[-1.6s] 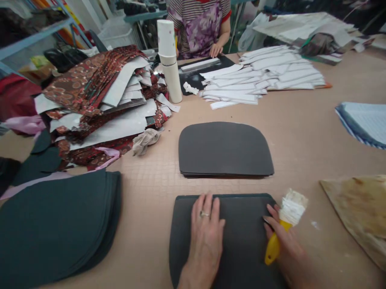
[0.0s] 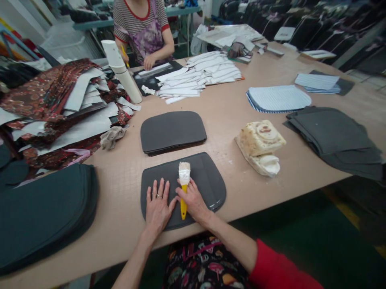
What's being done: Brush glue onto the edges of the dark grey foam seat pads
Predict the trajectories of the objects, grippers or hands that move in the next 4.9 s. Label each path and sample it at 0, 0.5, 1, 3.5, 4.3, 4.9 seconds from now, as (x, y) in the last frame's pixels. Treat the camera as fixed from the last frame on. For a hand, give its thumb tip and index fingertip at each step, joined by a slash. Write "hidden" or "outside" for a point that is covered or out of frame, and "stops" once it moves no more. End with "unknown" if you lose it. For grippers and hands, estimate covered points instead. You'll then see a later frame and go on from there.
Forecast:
yellow-handled glue brush: (184, 189) (212, 173) (202, 176) (144, 191) (227, 174) (239, 175)
dark green fabric panel: (37, 215) (37, 215) (37, 215) (124, 213) (186, 188) (195, 169)
left hand: (174, 198)/(168, 182) (174, 198)/(169, 183) (184, 217)/(173, 196) (70, 253)/(75, 239) (146, 213)/(144, 217) (132, 216)/(126, 212)
right hand: (178, 195)/(176, 190) (205, 177)/(204, 173) (195, 182)/(195, 178) (136, 204)/(130, 187) (219, 180)/(218, 171) (231, 177)/(229, 165)

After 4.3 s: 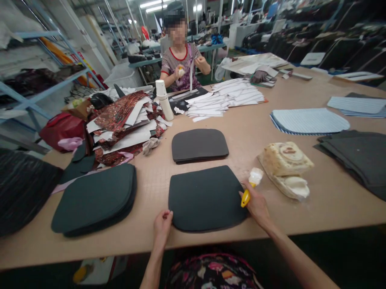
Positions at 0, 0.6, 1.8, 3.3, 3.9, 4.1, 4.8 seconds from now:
yellow-handled glue brush: (250, 188) (263, 189) (174, 146) (192, 119) (224, 118) (210, 116) (212, 118)
dark green fabric panel: (206, 198) (210, 173) stops
left hand: (175, 210)/(171, 214) (166, 208)/(159, 206) (196, 158)/(198, 153) (197, 157)/(198, 153) (189, 160)/(197, 153) stops
right hand: (242, 192)/(241, 185) (254, 189)/(252, 180) (169, 149)/(170, 151) (189, 122)/(190, 123) (218, 118)/(220, 121) (205, 117)/(206, 120) (208, 118)/(208, 121)

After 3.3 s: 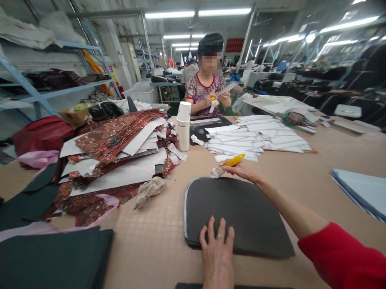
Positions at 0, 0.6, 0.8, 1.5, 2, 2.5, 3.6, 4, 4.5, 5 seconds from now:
yellow-handled glue brush: (228, 165) (289, 178) (261, 168) (263, 171) (292, 182) (333, 244) (236, 261) (301, 269) outside outside
dark grey foam seat pad: (235, 213) (235, 213) (235, 213) (235, 213) (235, 213) (235, 213) (235, 213) (235, 213) (235, 213) (232, 201)
left hand: (234, 241)/(234, 230) (215, 240)/(231, 228) (215, 239)/(231, 227) (217, 238)/(232, 227) (219, 238)/(232, 226) (220, 235)/(232, 226) (187, 226)/(198, 205) (186, 221)/(197, 203) (240, 250)/(242, 219) (233, 232)/(239, 225)
right hand: (223, 168)/(224, 168) (278, 176)/(275, 179) (256, 168)/(251, 170) (258, 170)/(254, 172) (284, 180)/(279, 182) (320, 237)/(310, 232) (215, 252)/(213, 249) (285, 259)/(280, 261) outside/(378, 283) outside

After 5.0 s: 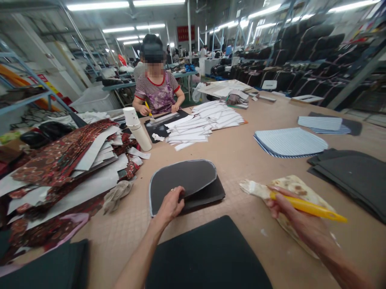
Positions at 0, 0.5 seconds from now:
yellow-handled glue brush: (289, 201) (264, 164)
left hand: (182, 201)/(186, 195) (138, 215)/(138, 213)
right hand: (275, 195)/(267, 189) (233, 187)/(239, 159)

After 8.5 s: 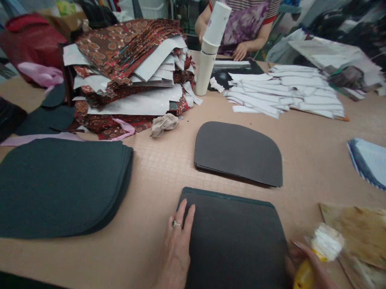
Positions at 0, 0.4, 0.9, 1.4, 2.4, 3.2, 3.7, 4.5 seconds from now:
yellow-handled glue brush: (315, 258) (330, 266) (290, 240) (286, 240) (267, 218) (301, 226) outside outside
dark grey foam seat pad: (232, 250) (222, 242) (219, 237) (219, 232) (219, 232) (219, 232) (219, 232) (222, 235)
left hand: (173, 238)/(192, 208) (176, 234)/(200, 209) (180, 227)/(197, 208) (250, 219)/(258, 204) (245, 211)/(247, 188) (257, 218)/(248, 190) (172, 244)/(160, 219) (178, 247)/(169, 223)
right hand: (286, 259)/(291, 247) (290, 256)/(298, 247) (279, 239)/(272, 229) (283, 243)/(272, 230) (264, 222)/(261, 223) (289, 227)/(286, 220) outside/(311, 273) outside/(321, 286)

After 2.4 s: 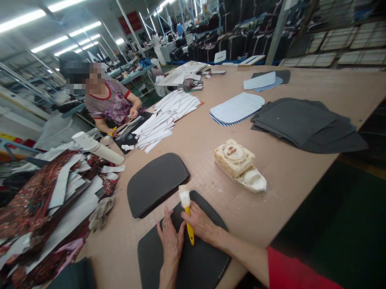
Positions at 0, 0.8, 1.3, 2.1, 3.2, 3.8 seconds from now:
yellow-handled glue brush: (188, 214) (202, 198) (237, 219) (241, 225) (192, 239) (158, 266)
dark grey foam seat pad: (184, 247) (184, 247) (184, 247) (185, 252) (163, 281) (154, 266)
left hand: (180, 220)/(166, 208) (182, 220)/(167, 208) outside outside outside outside
right hand: (187, 218)/(185, 221) (197, 207)/(195, 204) (228, 227)/(226, 219) (228, 234)/(229, 224) (177, 262)/(182, 244) outside/(155, 258)

